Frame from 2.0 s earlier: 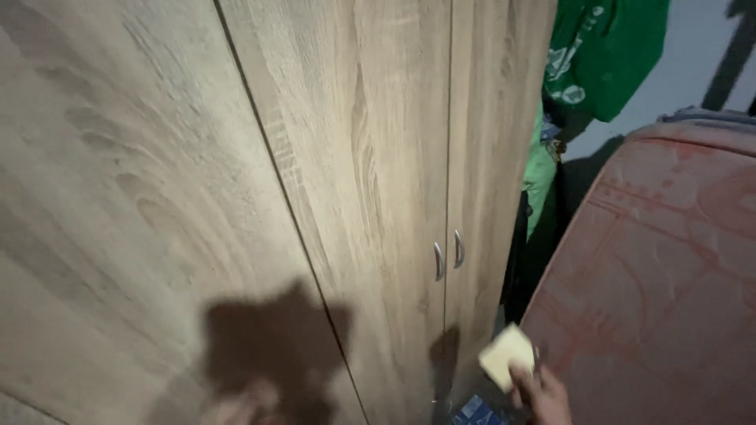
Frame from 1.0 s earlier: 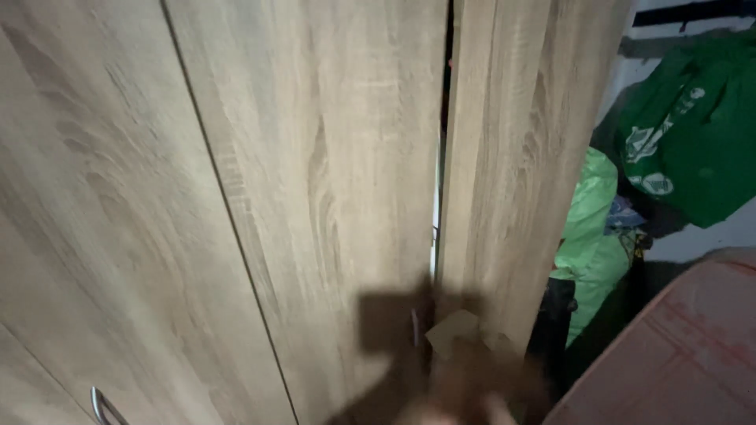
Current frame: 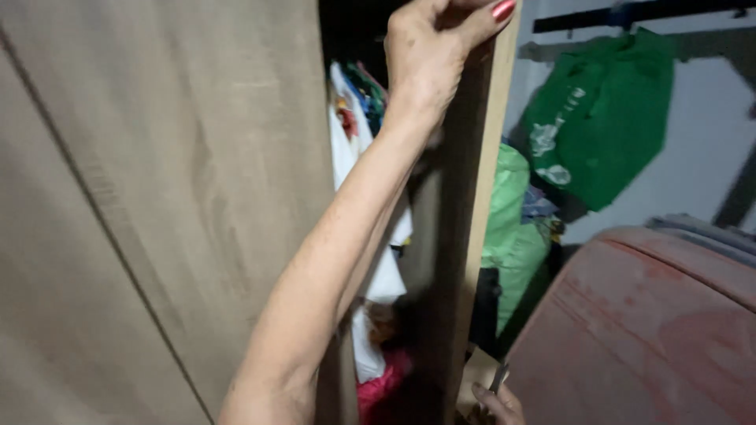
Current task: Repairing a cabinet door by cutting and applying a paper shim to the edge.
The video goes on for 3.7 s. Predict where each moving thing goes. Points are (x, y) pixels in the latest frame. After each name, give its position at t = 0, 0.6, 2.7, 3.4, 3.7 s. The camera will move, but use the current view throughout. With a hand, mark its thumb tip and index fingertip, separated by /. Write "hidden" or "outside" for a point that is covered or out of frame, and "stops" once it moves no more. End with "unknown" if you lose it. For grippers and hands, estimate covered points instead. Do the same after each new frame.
wooden wardrobe door: (463, 218) (485, 223) (486, 281) stops
yellow adhesive paper: (482, 375) (499, 370) (560, 406) outside outside
scissors with green and white handles: (496, 382) (510, 384) outside outside outside
left hand: (502, 4)/(492, 1) (539, 2)/(503, 4) unknown
right hand: (482, 383)/(476, 372) (496, 380)/(495, 381) (558, 415)/(553, 416) outside outside

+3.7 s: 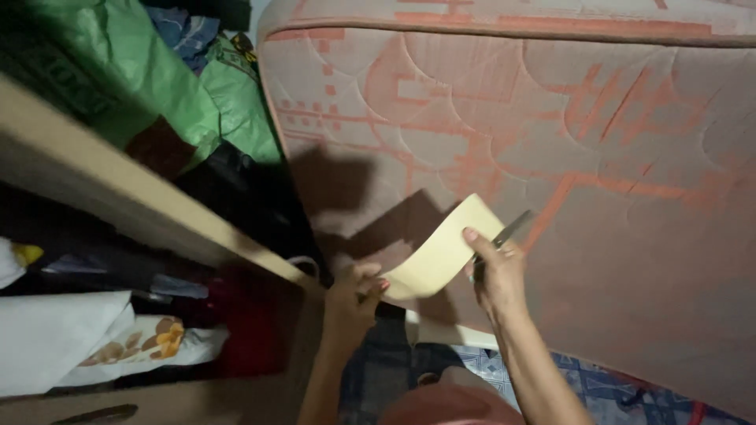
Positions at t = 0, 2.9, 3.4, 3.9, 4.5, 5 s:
yellow adhesive paper: (444, 251) hidden (525, 190) (735, 220) outside outside
scissors with green and white handles: (496, 244) hidden hidden outside outside outside

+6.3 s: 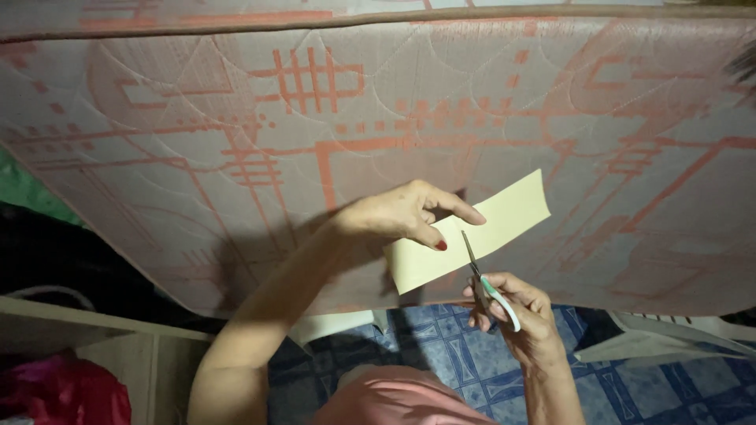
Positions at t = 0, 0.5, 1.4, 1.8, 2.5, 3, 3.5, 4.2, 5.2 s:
yellow adhesive paper: (470, 234) (470, 234) (462, 250) (454, 255) (398, 114) (396, 107) (267, 179) (323, 250) (492, 391)
yellow paper offcut: hidden hidden hidden hidden outside (397, 37) (364, 19) (364, 19) hidden
scissors with green and white handles: (483, 281) (477, 283) (472, 281) (471, 285) (531, 143) (399, 37) (381, 10) (381, 10) hidden
left hand: (440, 248)/(483, 222) (435, 249)/(476, 220) (440, 263)/(479, 233) (437, 264)/(477, 235) (397, 98)/(413, 36) (389, 90)/(391, 42) (259, 157)/(243, 144) (308, 228)/(306, 222) (451, 364)/(458, 360)
right hand: (493, 302)/(477, 279) (485, 304)/(474, 281) (478, 302)/(465, 281) (476, 302)/(464, 285) (542, 167)/(544, 138) (421, 26)/(398, 17) (411, 27)/outside (351, 222)/(346, 223) (539, 413)/(533, 411)

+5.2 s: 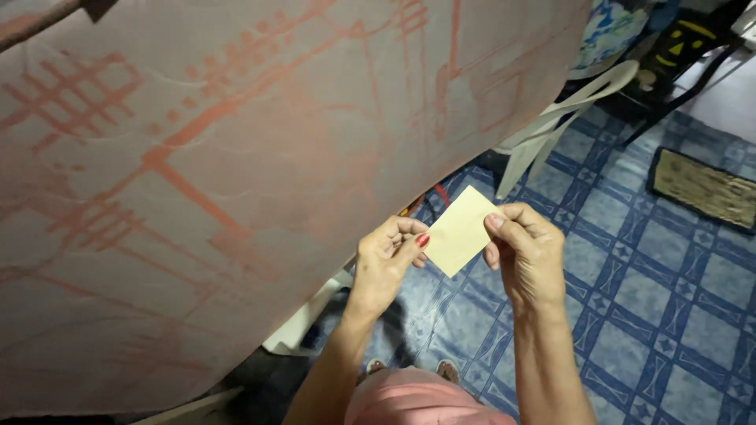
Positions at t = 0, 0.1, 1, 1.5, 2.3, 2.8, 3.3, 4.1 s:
yellow adhesive paper: (461, 230) (477, 230) (522, 264) (511, 286) (532, 275) (525, 279) (526, 278) (509, 283)
left hand: (423, 238)/(426, 232) (436, 241)/(441, 232) (483, 256)/(485, 252) (490, 269)/(494, 265) (493, 270)/(499, 268) (487, 272)/(492, 270) (501, 270)/(502, 259) (490, 254)/(486, 252)
right hand: (496, 216)/(492, 219) (514, 218)/(510, 221) (562, 250)/(559, 249) (541, 270)/(539, 267) (526, 272)/(520, 261) (518, 275)/(513, 261) (517, 275)/(511, 262) (538, 260)/(531, 258)

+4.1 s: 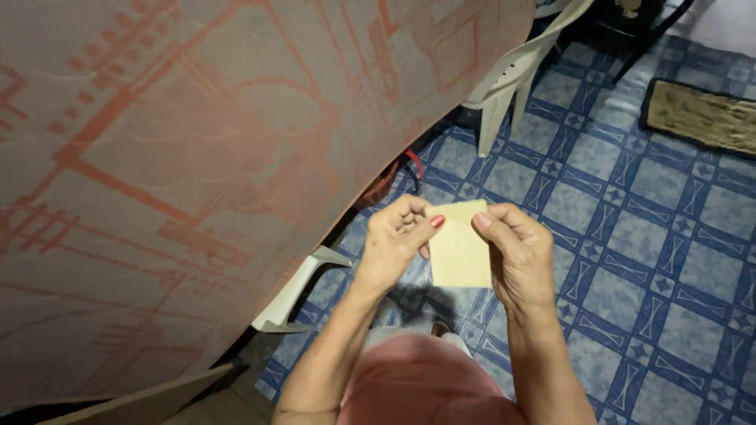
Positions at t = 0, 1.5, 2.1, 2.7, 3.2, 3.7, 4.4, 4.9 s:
yellow adhesive paper: (458, 244) (430, 242) (421, 243) (421, 246) (419, 245) (428, 245) (463, 229) (464, 210)
left hand: (438, 219)/(436, 217) (420, 226)/(416, 223) (435, 232)/(427, 222) (437, 235)/(428, 223) (436, 235)/(427, 220) (447, 238)/(431, 212) (449, 240)/(452, 231) (444, 231)/(447, 224)
right hand: (483, 219)/(477, 218) (466, 238)/(458, 235) (456, 235)/(448, 234) (453, 239)/(445, 239) (453, 237)/(443, 237) (460, 240)/(454, 240) (464, 246)/(465, 237) (461, 233)/(464, 224)

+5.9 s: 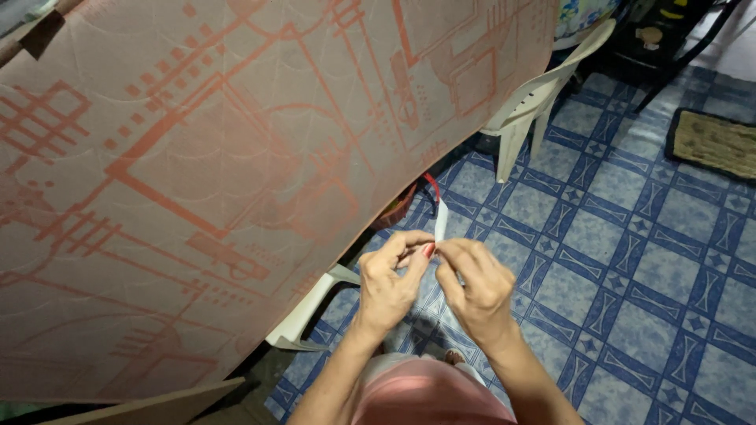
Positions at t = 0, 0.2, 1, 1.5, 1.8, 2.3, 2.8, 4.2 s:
yellow adhesive paper: (441, 226) (438, 228) (442, 256) (443, 270) (438, 272) (438, 271) (430, 267) (448, 258)
left hand: (428, 245)/(429, 237) (426, 242)/(427, 236) (431, 266)/(427, 259) (429, 269)/(435, 264) (428, 270)/(434, 267) (429, 270)/(435, 267) (419, 264)/(419, 261) (420, 254)/(423, 250)
right hand: (443, 257)/(442, 246) (437, 260)/(438, 247) (453, 252)/(451, 250) (449, 262)/(450, 255) (450, 265)/(449, 258) (448, 266)/(446, 259) (444, 257)/(444, 251) (467, 234)/(468, 225)

